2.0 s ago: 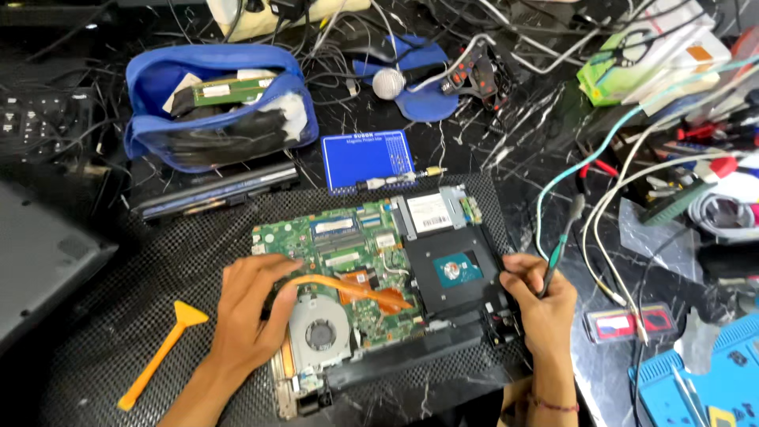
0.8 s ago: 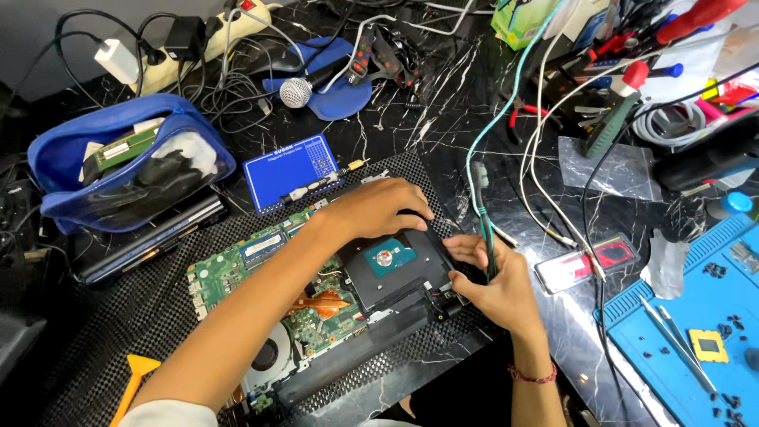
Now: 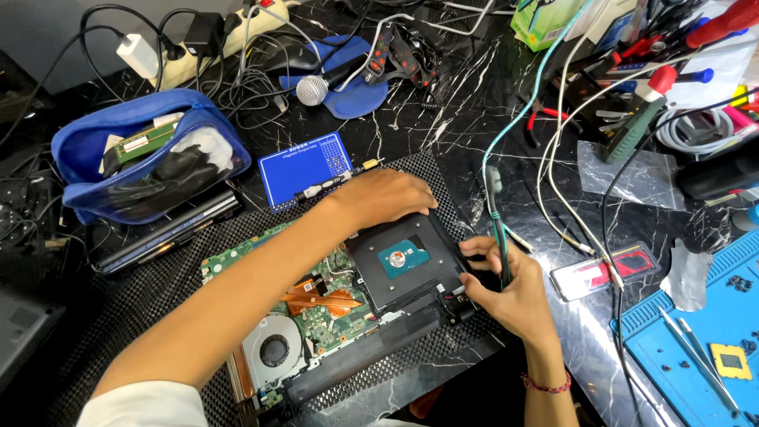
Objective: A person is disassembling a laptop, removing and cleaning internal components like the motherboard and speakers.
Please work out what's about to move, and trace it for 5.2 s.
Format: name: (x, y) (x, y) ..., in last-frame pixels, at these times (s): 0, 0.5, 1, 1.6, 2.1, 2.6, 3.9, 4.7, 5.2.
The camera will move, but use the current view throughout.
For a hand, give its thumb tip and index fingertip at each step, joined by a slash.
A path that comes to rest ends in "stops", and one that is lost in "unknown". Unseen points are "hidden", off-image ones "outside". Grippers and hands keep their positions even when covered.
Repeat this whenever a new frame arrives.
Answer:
narrow black plastic strip: (452, 244) (453, 244) (452, 240) (443, 235) (345, 272) (335, 281) (368, 401) (367, 412) (382, 409)
green and black toothbrush: (498, 225) (496, 225) (509, 223) (526, 201) (442, 249) (426, 269) (478, 422) (574, 384) (536, 413)
left hand: (428, 212)/(434, 209) (427, 209)/(434, 202) (434, 209)/(439, 205) (396, 214)/(398, 216) (281, 269)/(301, 233) (289, 279)/(323, 249) (339, 311)/(427, 414) (333, 309)/outside (355, 317)/outside
right hand: (460, 277)/(493, 277) (462, 277)/(493, 276) (459, 276)/(496, 273) (485, 244)/(513, 252) (398, 297)/(422, 310) (372, 329)/(409, 338) (483, 422)/(472, 420) (580, 405)/outside (558, 426)/outside

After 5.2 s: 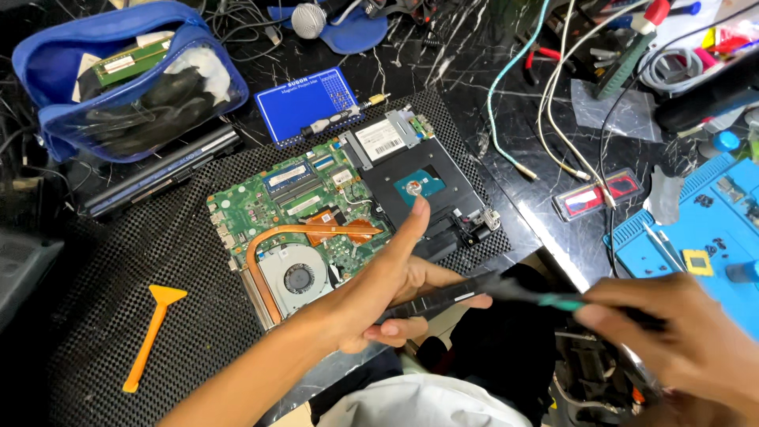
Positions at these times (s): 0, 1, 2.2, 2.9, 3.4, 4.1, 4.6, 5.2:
narrow black plastic strip: (439, 300) (459, 316) (393, 184) (427, 210) (411, 192) (421, 206) (446, 208) (455, 218)
green and black toothbrush: (563, 302) (577, 317) (489, 301) (489, 308) (502, 296) (487, 285) (500, 273) (525, 244)
left hand: (421, 207)/(485, 310) (464, 226)/(521, 318) (373, 177)/(404, 167) (411, 195)/(451, 191) (395, 187)/(429, 176) (407, 193)/(444, 183) (437, 208)/(462, 184) (436, 217)/(459, 242)
right hand: (586, 308)/(597, 334) (584, 335)/(601, 359) (491, 323)/(495, 347) (502, 321)/(507, 351) (507, 317)/(521, 355) (494, 306)/(503, 339) (502, 296)/(499, 326) (527, 270)/(535, 313)

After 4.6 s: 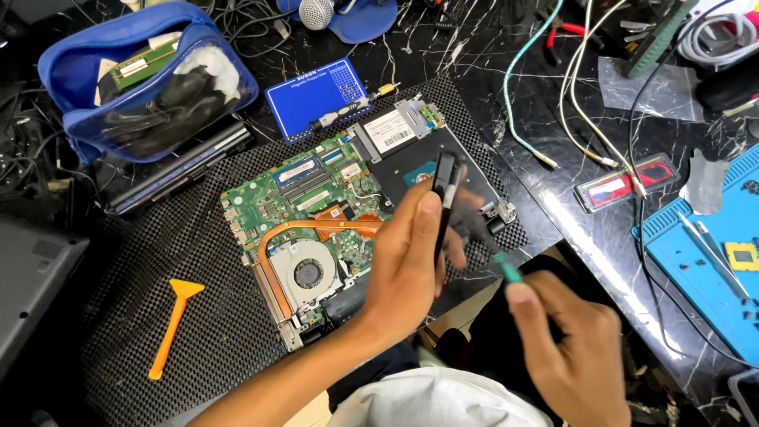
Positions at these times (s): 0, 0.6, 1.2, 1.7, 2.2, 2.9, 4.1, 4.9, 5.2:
narrow black plastic strip: (445, 202) (454, 212) (452, 222) (469, 231) (450, 229) (377, 190) (326, 183) (347, 188) (396, 216)
green and black toothbrush: (508, 268) (536, 237) (520, 251) (516, 253) (481, 253) (488, 291) (485, 291) (472, 294) (479, 304)
left hand: (433, 202)/(464, 175) (431, 211)/(460, 237) (438, 189)/(478, 207) (455, 216)/(494, 231) (432, 205)/(474, 188) (347, 165)/(386, 155) (276, 157)/(328, 139) (311, 165)/(353, 146) (368, 187)/(409, 171)
right hand: (508, 292)/(506, 323) (536, 264)/(546, 310) (522, 275)/(528, 302) (522, 278)/(526, 298) (494, 272)/(477, 287) (497, 306)/(523, 344) (495, 309)/(499, 333) (486, 310)/(489, 334) (490, 320)/(492, 345)

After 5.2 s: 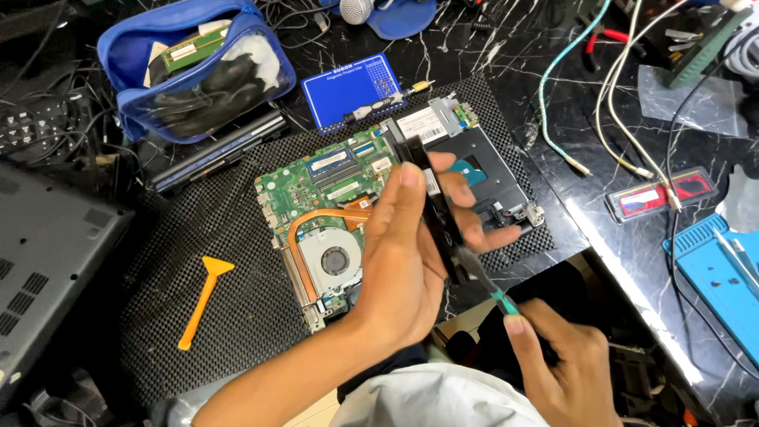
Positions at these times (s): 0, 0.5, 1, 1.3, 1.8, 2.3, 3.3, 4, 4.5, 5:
narrow black plastic strip: (435, 208) (467, 228) (473, 236) (457, 220) (486, 242) (515, 277) (464, 223) (273, 290) (219, 377) (219, 386)
green and black toothbrush: (504, 302) (579, 360) (549, 356) (510, 332) (514, 323) (536, 303) (499, 328) (423, 328) (330, 365) (296, 346)
left hand: (411, 177)/(450, 164) (451, 197)/(503, 187) (462, 210)/(520, 203) (440, 197)/(493, 192) (484, 212)/(540, 220) (525, 251)/(574, 235) (452, 185)/(489, 185) (170, 317)/(224, 294) outside/(111, 420) outside
right hand: (515, 318)/(514, 344) (594, 375)/(598, 416) (563, 369)/(555, 387) (523, 353)/(516, 364) (529, 341)/(530, 377) (555, 328)/(537, 336) (514, 350)/(521, 384) (412, 350)/(431, 374) (321, 403)/(343, 400) (255, 408)/(295, 424)

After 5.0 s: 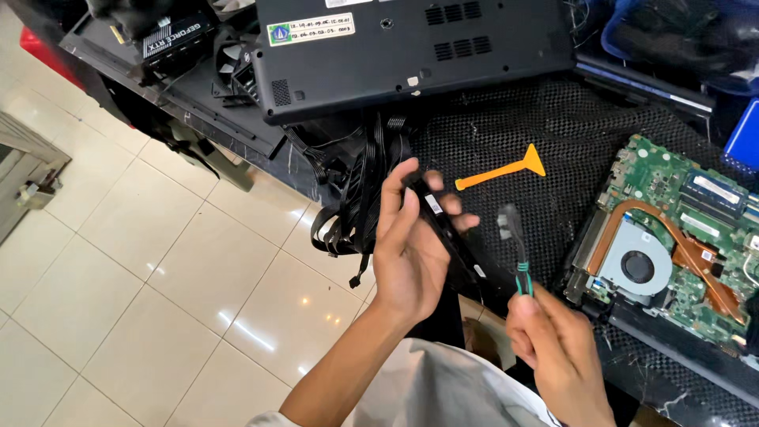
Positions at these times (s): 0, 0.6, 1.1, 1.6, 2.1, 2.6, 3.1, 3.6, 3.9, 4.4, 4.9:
open laptop with exposed motherboard: (690, 259) (690, 259) (690, 259) (690, 259) (690, 259) (690, 259) (690, 259) (690, 259) (690, 259) (724, 297) (713, 307)
narrow black plastic strip: (449, 235) (448, 219) (456, 242) (463, 221) (452, 204) (457, 217) stops
green and black toothbrush: (523, 276) (506, 298) (514, 271) (495, 227) (503, 224) (540, 244) (564, 228) stops
left hand: (412, 195)/(418, 165) (412, 200)/(406, 178) (420, 209)/(414, 190) (457, 224)/(454, 201) (504, 237)/(512, 211) (576, 237)/(566, 211) (646, 299)/(652, 257) (741, 331)/(738, 277) (702, 269)/(681, 204) (689, 236)/(670, 200) (638, 220)/(649, 196)
right hand: (524, 296)/(525, 337) (512, 314)/(531, 345) (488, 289)/(510, 310) (473, 235)/(494, 253) (527, 248)/(514, 243) (557, 269)/(588, 228) (668, 335)/(692, 287) outside outside outside outside

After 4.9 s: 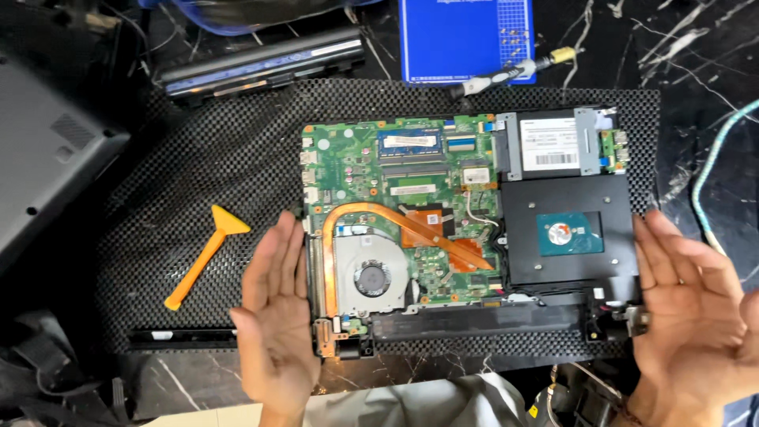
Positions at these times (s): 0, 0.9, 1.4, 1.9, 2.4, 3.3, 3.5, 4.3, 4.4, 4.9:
left hand: (236, 312)/(274, 235) (229, 302)/(275, 237) (266, 305)/(284, 235) (264, 304)/(287, 237) (224, 295)/(265, 231) (278, 319)/(285, 241) (284, 332)/(288, 243) (272, 305)/(291, 235) (272, 299)/(289, 231) (256, 287)/(262, 224)
right hand: (749, 293)/(677, 245) outside/(691, 246) (733, 286)/(685, 254) (710, 279)/(667, 241) outside/(698, 242) (672, 256)/(668, 256) (687, 265)/(672, 257) (683, 258)/(670, 251) (686, 262)/(672, 256) (665, 267)/(668, 232)

